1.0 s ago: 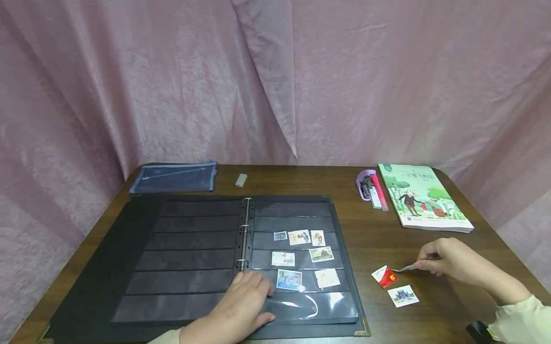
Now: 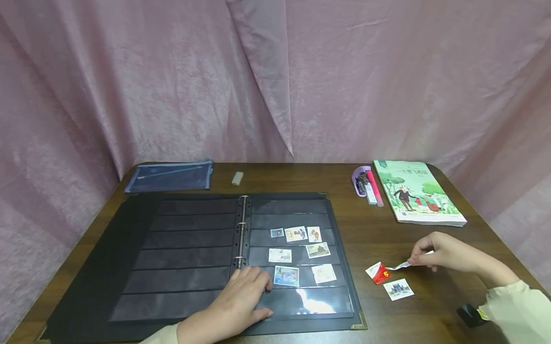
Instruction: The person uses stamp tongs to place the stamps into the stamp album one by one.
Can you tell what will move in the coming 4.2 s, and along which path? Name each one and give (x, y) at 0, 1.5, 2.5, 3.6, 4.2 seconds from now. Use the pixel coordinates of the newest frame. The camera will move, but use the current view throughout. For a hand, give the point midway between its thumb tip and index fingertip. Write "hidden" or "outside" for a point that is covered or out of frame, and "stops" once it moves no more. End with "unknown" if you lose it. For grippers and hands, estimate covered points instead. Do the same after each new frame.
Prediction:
metal stamp tongs: (406, 264) (397, 265) (341, 262) (313, 281) (317, 280)
red and white flag stamp: (378, 273) (369, 277) (311, 270) (285, 290) (285, 294)
right hand: (409, 262) (398, 263) (342, 262) (312, 280) (318, 280)

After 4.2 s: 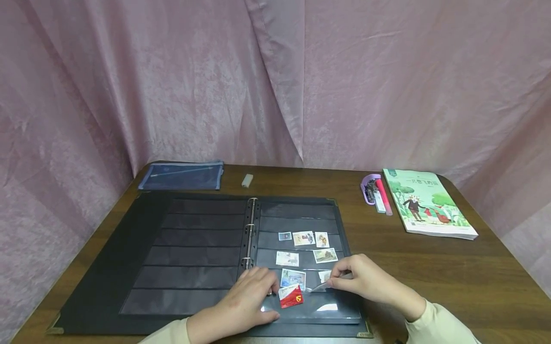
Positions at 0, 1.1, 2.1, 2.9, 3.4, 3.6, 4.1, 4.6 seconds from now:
metal stamp tongs: (324, 285) (317, 290) (393, 284) (443, 290) (442, 295) (439, 295) (436, 291) (433, 288)
right hand: (325, 284) (317, 288) (396, 283) (444, 290) (442, 294) (438, 293) (433, 291) (430, 290)

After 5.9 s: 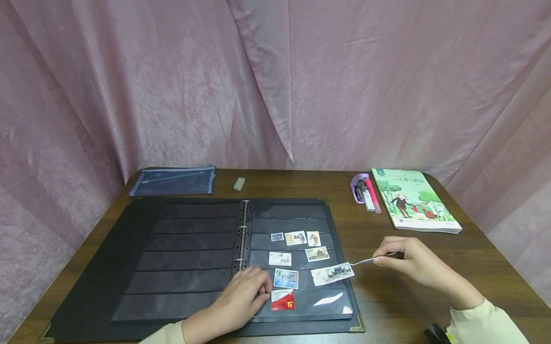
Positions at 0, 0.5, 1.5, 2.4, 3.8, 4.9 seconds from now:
metal stamp tongs: (374, 260) (352, 264) (346, 272) (350, 279) (356, 262) (382, 235)
white stamp with dark building picture: (340, 272) (321, 277) (316, 287) (321, 299) stops
right hand: (372, 260) (350, 265) (343, 272) (349, 278) (356, 262) (380, 235)

